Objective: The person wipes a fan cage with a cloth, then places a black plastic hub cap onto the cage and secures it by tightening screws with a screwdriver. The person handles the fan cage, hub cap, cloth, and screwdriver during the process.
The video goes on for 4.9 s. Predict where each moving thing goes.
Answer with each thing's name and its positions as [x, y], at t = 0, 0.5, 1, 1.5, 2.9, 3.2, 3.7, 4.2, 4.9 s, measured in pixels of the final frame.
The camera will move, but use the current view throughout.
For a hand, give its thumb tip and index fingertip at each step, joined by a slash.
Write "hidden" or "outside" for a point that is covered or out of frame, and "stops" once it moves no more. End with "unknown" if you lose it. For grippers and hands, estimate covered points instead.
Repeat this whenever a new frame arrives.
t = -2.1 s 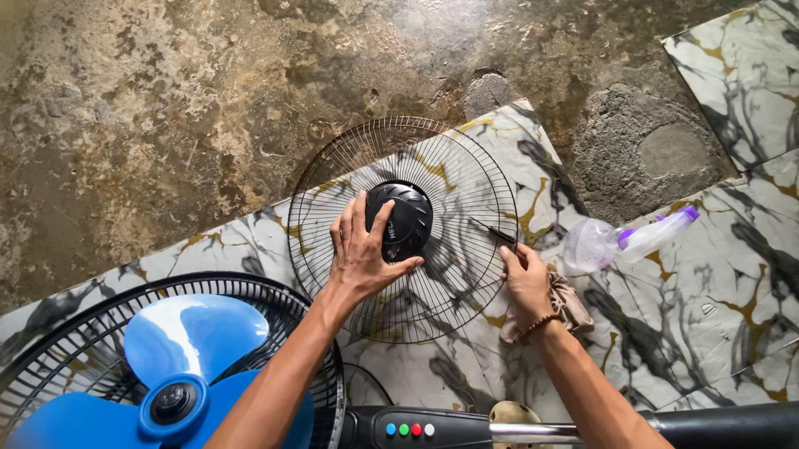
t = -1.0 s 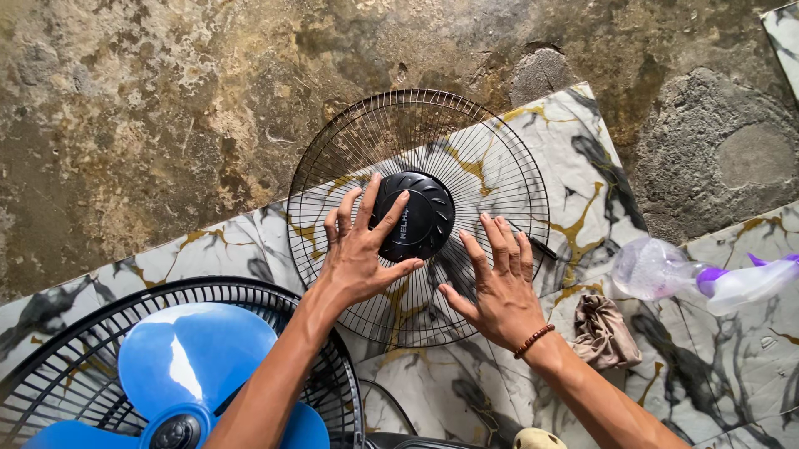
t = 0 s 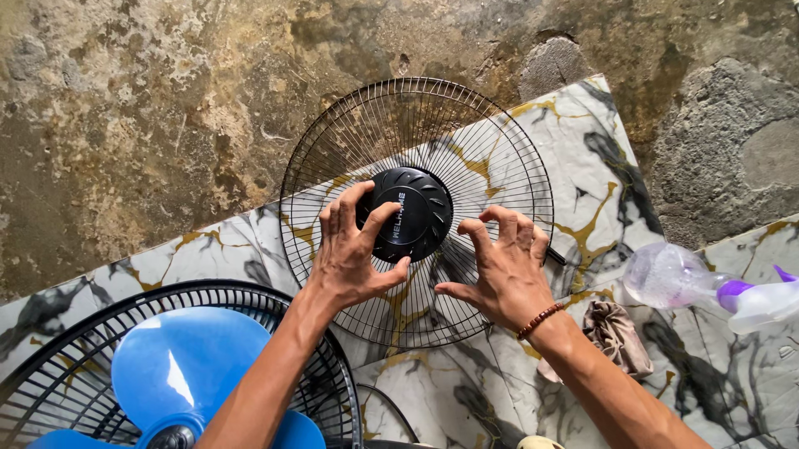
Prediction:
black wire fan cage: [416, 212] [416, 214] [416, 222] [411, 219] [422, 235] [472, 225] [453, 194] [456, 222] [453, 225]
black plastic hub cap: [407, 215] [408, 213] [409, 215] [405, 216] [413, 223] [429, 203] [447, 171] [452, 220] [451, 227]
left hand: [400, 265]/[393, 205] [415, 257]/[408, 196] [423, 258]/[412, 202] [427, 263]/[406, 221] [426, 276]/[384, 218] [439, 259]/[419, 201] [374, 185]/[437, 179] [396, 246]/[411, 258] [438, 239]/[436, 223]
right hand: [437, 295]/[460, 227] [437, 295]/[460, 226] [442, 292]/[471, 230] [524, 251]/[541, 260] [542, 248]/[548, 265] [617, 240]/[636, 255] [462, 368]/[499, 386] [458, 374]/[477, 371] [464, 381]/[468, 351]

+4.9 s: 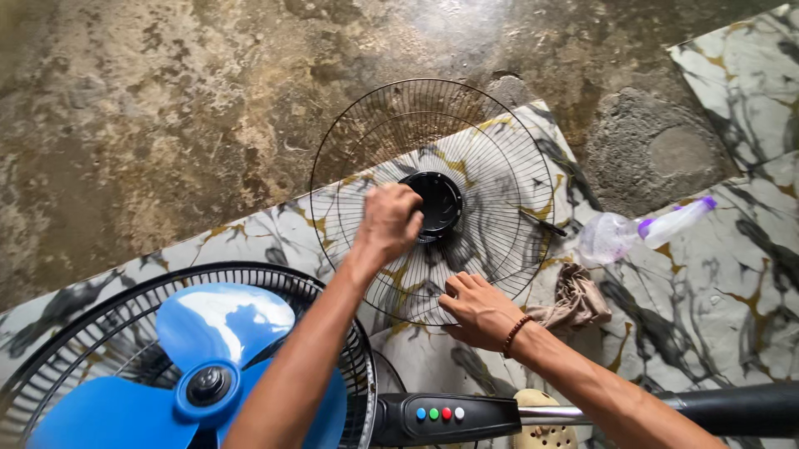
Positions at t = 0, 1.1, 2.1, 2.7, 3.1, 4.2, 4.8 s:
black wire fan cage: [432, 202] [410, 202] [406, 195] [408, 204] stops
black plastic hub cap: [431, 206] [409, 205] [401, 200] [405, 205] stops
left hand: [420, 216]/[419, 203] [396, 241]/[399, 238] [395, 245]/[392, 237] [402, 244]/[401, 242] [406, 249]/[402, 243] [406, 253]/[401, 236] [415, 253]/[412, 240]
right hand: [449, 334]/[450, 308] [452, 262]/[453, 236] [430, 234]/[412, 225] [434, 236]/[415, 228] [434, 238]/[419, 230] [428, 243]/[421, 230] [429, 241]/[423, 229]

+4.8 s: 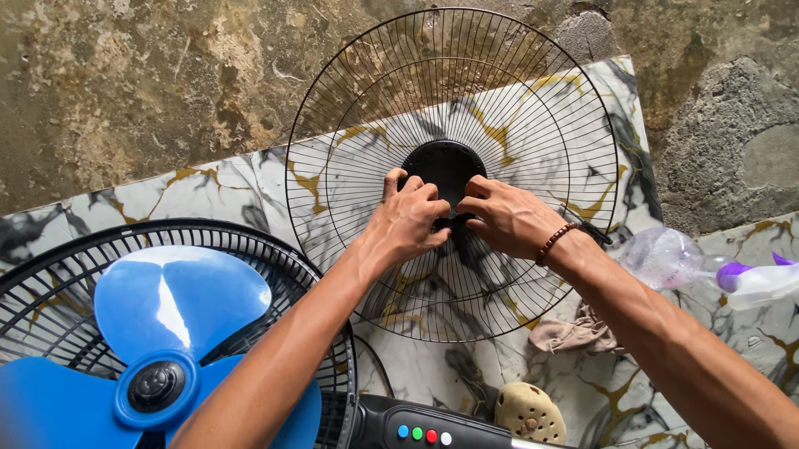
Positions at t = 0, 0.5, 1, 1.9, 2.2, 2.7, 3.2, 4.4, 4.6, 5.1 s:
black wire fan cage: [451, 175] [450, 174] [450, 173] [451, 171] [449, 171] [455, 171] [466, 177] [485, 181] stops
black plastic hub cap: [443, 180] [443, 179] [444, 179] [446, 178] [443, 179] [452, 178] [469, 180] stops
crumpled beige cloth: [572, 332] [572, 332] [572, 332] [572, 332] [572, 332] [572, 332] [596, 320] [796, 406] [751, 370] [565, 293]
left hand: [445, 235]/[445, 218] [446, 237]/[447, 218] [447, 236]/[449, 217] [450, 234]/[446, 221] [451, 232]/[450, 219] [456, 230]/[452, 218] [476, 233]/[468, 204] [700, 375]/[730, 337] [718, 382]/[728, 355] [586, 352]/[583, 335]
right hand: [468, 228]/[462, 210] [470, 225]/[464, 209] [471, 225]/[463, 209] [479, 224]/[468, 205] [493, 209]/[493, 196] [554, 238]/[568, 243] [612, 333]/[622, 301] outside [783, 353]/[750, 347] [622, 363]/[645, 357]

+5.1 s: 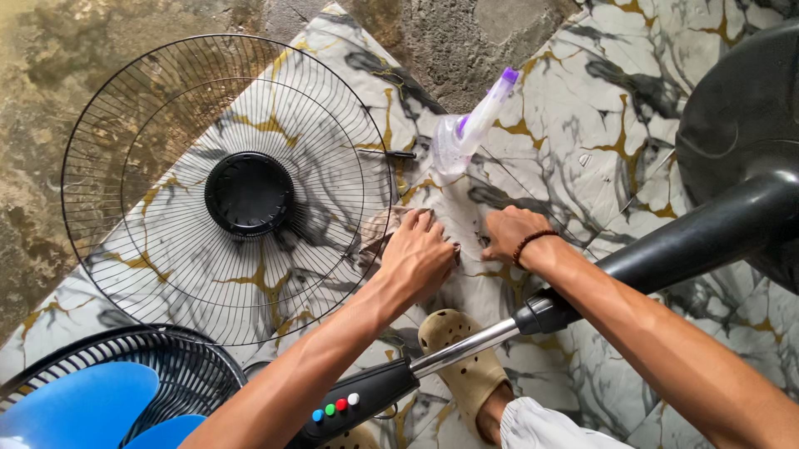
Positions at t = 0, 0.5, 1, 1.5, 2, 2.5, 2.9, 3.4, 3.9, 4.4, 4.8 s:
black wire fan cage: [227, 190] [227, 190] [227, 190] [227, 190] [227, 190] [227, 190] [227, 190] [227, 190] [230, 211] stops
black plastic hub cap: [248, 193] [248, 193] [248, 193] [248, 193] [248, 193] [248, 193] [248, 193] [248, 193] [251, 216] stops
crumpled beige cloth: [386, 233] [392, 258] stops
left hand: [439, 266]/[432, 254] [469, 246]/[474, 235] [451, 234]/[451, 222] [308, 202]/[302, 194] [254, 221]/[250, 214] [327, 211]/[327, 208] [338, 222]/[336, 213] [257, 228]/[252, 218] [287, 254]/[280, 244] stops
right hand: [484, 254]/[502, 237] [500, 246]/[502, 236] [494, 239]/[494, 232] [353, 226]/[359, 218] [292, 200]/[302, 193] [446, 220]/[453, 210] [453, 241]/[451, 230] [309, 217]/[300, 209] [289, 226]/[280, 219] [292, 234]/[280, 226] [286, 243]/[274, 235]

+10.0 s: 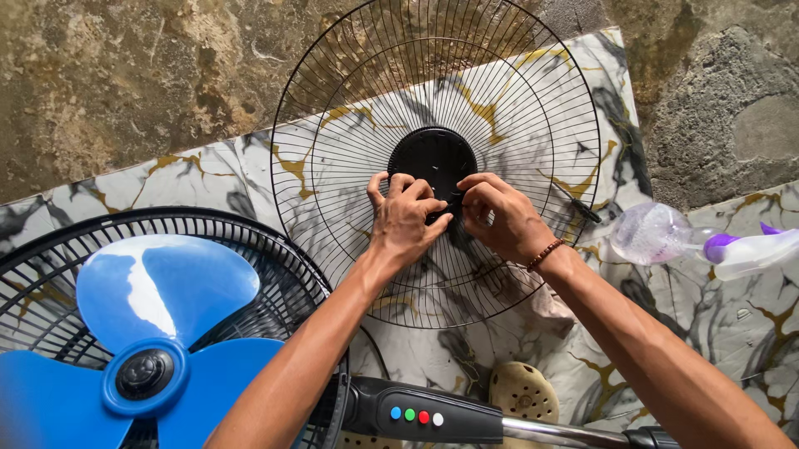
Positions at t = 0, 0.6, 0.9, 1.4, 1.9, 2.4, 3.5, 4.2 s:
right hand: [468, 215]/[469, 202] [462, 213]/[462, 201] [454, 215]/[455, 208] [449, 208]/[452, 207] [453, 218]/[450, 214] [451, 215]/[450, 207] [447, 210]/[450, 202] [598, 226]/[600, 199]

